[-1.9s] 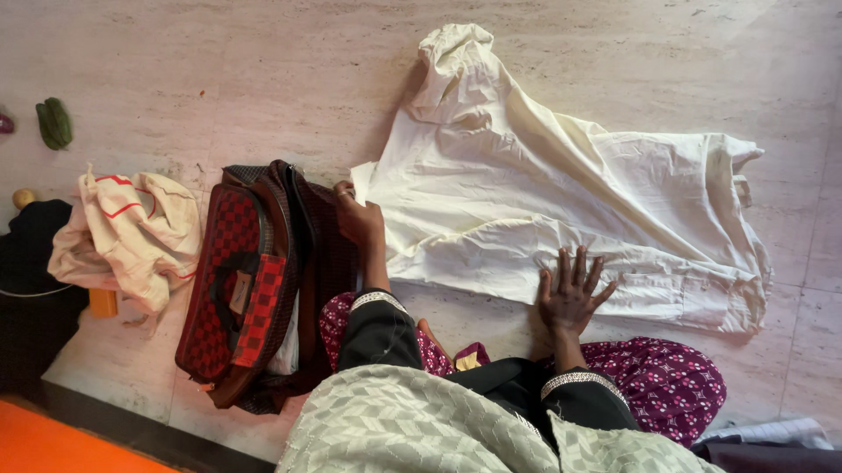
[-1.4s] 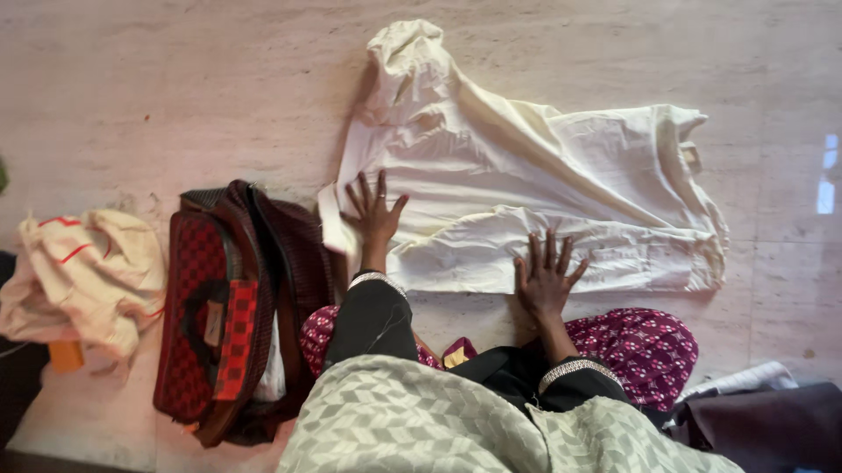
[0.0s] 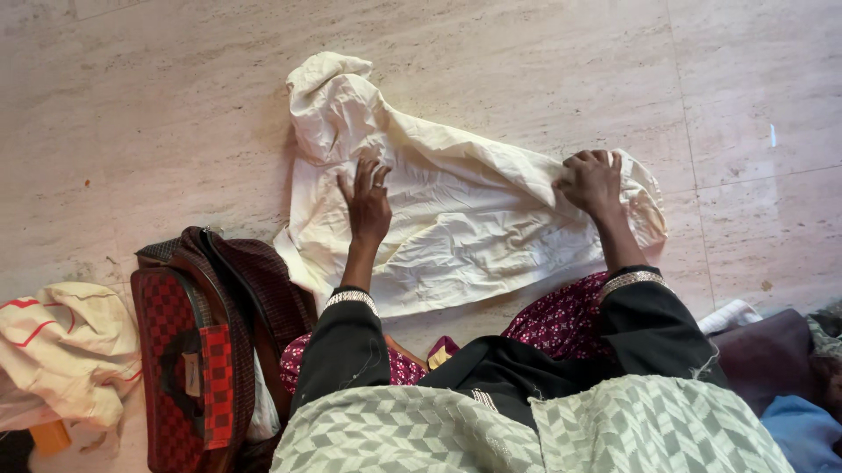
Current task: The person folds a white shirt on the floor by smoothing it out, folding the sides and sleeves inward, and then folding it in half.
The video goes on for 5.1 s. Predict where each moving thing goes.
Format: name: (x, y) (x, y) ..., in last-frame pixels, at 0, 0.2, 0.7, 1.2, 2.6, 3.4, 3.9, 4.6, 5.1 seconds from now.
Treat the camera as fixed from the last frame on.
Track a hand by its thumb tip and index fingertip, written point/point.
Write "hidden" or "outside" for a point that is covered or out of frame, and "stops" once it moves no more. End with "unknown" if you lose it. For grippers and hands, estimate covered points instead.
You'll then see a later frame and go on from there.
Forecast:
white long-sleeved shirt: (460, 210) (459, 217) (458, 179) (467, 192) (467, 182) (496, 176) (509, 180) (499, 179) (501, 186)
left hand: (381, 190)/(387, 169) (401, 159)/(429, 125) (361, 111)/(352, 73) (355, 188)/(330, 168) (546, 187)/(536, 175) (648, 202)/(640, 151) (596, 206)/(583, 168) (605, 207)/(593, 173) (645, 193)/(635, 156)
right hand: (557, 180)/(567, 161) (548, 190)/(541, 194) (543, 61)/(578, 9) (582, 145)/(599, 119) (607, 159)/(626, 161) (677, 149)/(693, 146) (668, 178)/(692, 153) (655, 158)/(665, 161) (685, 164)/(702, 157)

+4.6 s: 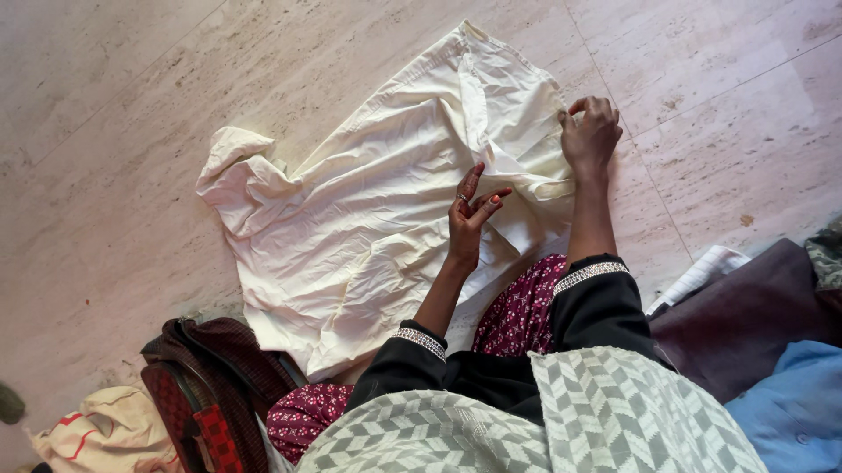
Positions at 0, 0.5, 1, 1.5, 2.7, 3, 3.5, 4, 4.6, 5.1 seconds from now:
white long-sleeved shirt: (395, 197) (400, 202) (401, 215) (388, 213) (383, 226) (372, 205) (376, 200) (359, 201) (375, 210) (393, 208)
left hand: (494, 200)/(478, 165) (530, 173)/(514, 134) (546, 242)/(552, 206) (341, 285)/(314, 271) (332, 297)/(305, 283) (327, 290)/(299, 276) (330, 287)/(301, 274) (331, 286)/(303, 273) (289, 251)/(261, 244) (332, 225)/(315, 208)
right hand: (557, 118)/(569, 117) (589, 115)/(604, 102) (605, 91)/(610, 93) (551, 121)/(555, 83) (313, 161)/(306, 156) (291, 143)/(295, 133) (283, 127)/(286, 116) (309, 177)/(298, 152) (416, 159)/(418, 117) (374, 196)/(364, 164)

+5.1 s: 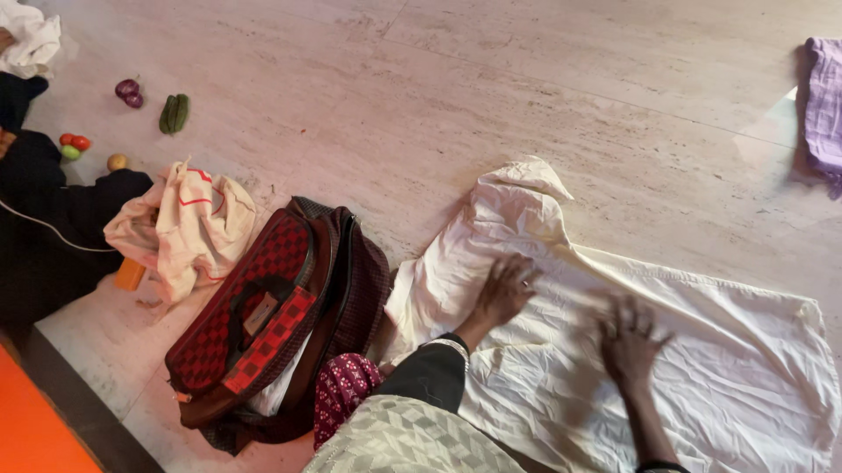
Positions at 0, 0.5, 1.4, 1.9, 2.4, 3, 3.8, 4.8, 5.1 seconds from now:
white long-sleeved shirt: (599, 344) (607, 351) (599, 347) (607, 355) (583, 389) (590, 390) (594, 389) (615, 382) (617, 377)
left hand: (537, 295)/(539, 270) (485, 240)/(475, 217) (507, 250)/(482, 214) (549, 223)/(577, 215) (501, 341)/(519, 334) (504, 342)/(518, 330) (497, 354)/(517, 342) (464, 257)/(453, 224) (444, 254)/(443, 245)
right hand: (599, 321)/(617, 295) (726, 309)/(771, 297) (786, 313)/(802, 289) outside (790, 453)/(790, 448) (802, 449)/(831, 459) outside (594, 368)/(623, 346) (596, 371)/(624, 351)

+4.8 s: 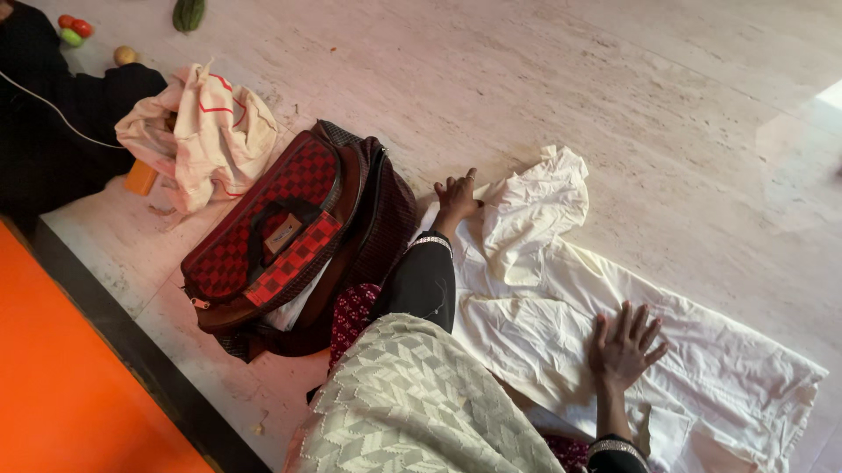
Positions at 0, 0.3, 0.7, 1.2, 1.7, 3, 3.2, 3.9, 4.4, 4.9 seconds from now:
white long-sleeved shirt: (612, 335) (615, 331) (620, 323) (622, 316) (606, 307) (571, 361) (567, 374) (574, 328) (589, 321) (601, 360)
left hand: (480, 204)/(473, 169) (460, 199)/(460, 190) (512, 189)/(502, 165) (497, 182)/(498, 168) (572, 172)/(553, 154) (580, 340)/(586, 302) (569, 352)/(582, 305) (481, 202)/(471, 205) (473, 212)/(470, 201) (519, 253)/(519, 250)
right hand: (601, 318)/(629, 301) (603, 321)/(630, 306) (609, 317)/(636, 305) (610, 313)/(636, 300) (599, 306)/(624, 293) (575, 377)/(582, 324) (575, 385)/(580, 333) outside outside (665, 436)/(660, 409)

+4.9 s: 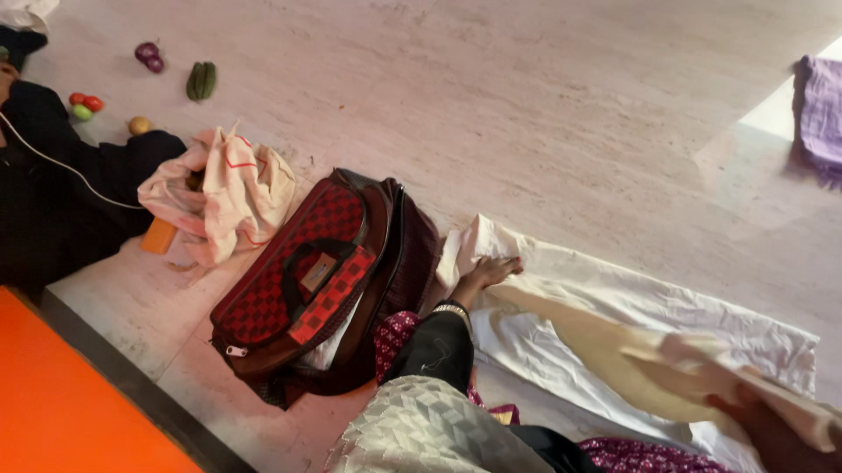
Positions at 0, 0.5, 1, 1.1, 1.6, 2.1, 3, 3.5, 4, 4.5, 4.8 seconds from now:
white long-sleeved shirt: (625, 348) (637, 349) (648, 350) (650, 346) (635, 335) (637, 342) (621, 349) (630, 351) (596, 340) (604, 333) (588, 337)
left hand: (529, 263)/(527, 262) (490, 238)/(494, 243) (485, 242)/(489, 240) (485, 240)/(489, 239) (556, 273)/(557, 255) (569, 302)/(567, 272) (537, 402)/(549, 362) (527, 390)/(546, 357) (513, 404)/(530, 368) (529, 404)/(546, 367) (524, 411)/(544, 376)
right hand: (700, 396)/(692, 368) (794, 371)/(813, 349) (782, 358)/(806, 342) (776, 350)/(800, 334) (759, 329)/(787, 319) (778, 346)/(807, 333) (742, 426)/(791, 444) (766, 427)/(795, 439) (759, 404)/(822, 454) (650, 421)/(708, 400) (778, 463)/outside

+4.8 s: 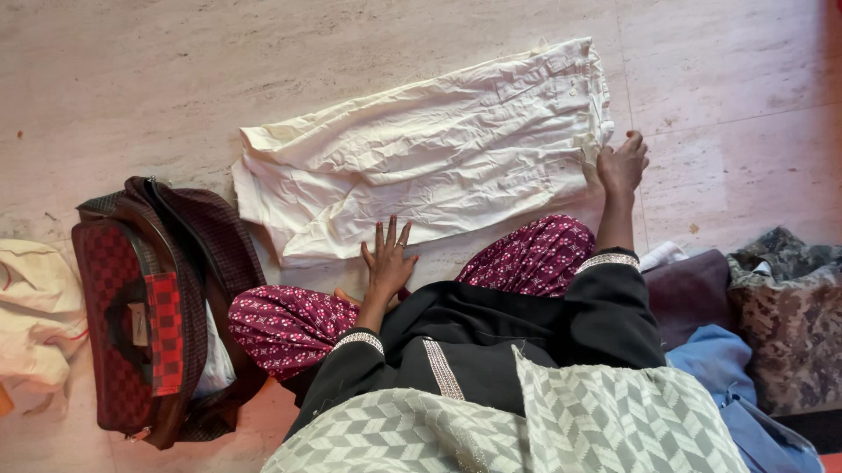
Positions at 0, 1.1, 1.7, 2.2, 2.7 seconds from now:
white long-sleeved shirt: (428, 158) (370, 169) (382, 175) (385, 180) (376, 171)
left hand: (416, 259)/(409, 222) (415, 254)/(388, 217) (341, 240)/(303, 263) (329, 242)/(309, 263) (328, 236)/(294, 259)
right hand: (598, 143)/(631, 131) (397, 165)/(406, 145) (366, 192)/(382, 163) (391, 253)/(390, 200) (422, 208)/(421, 207)

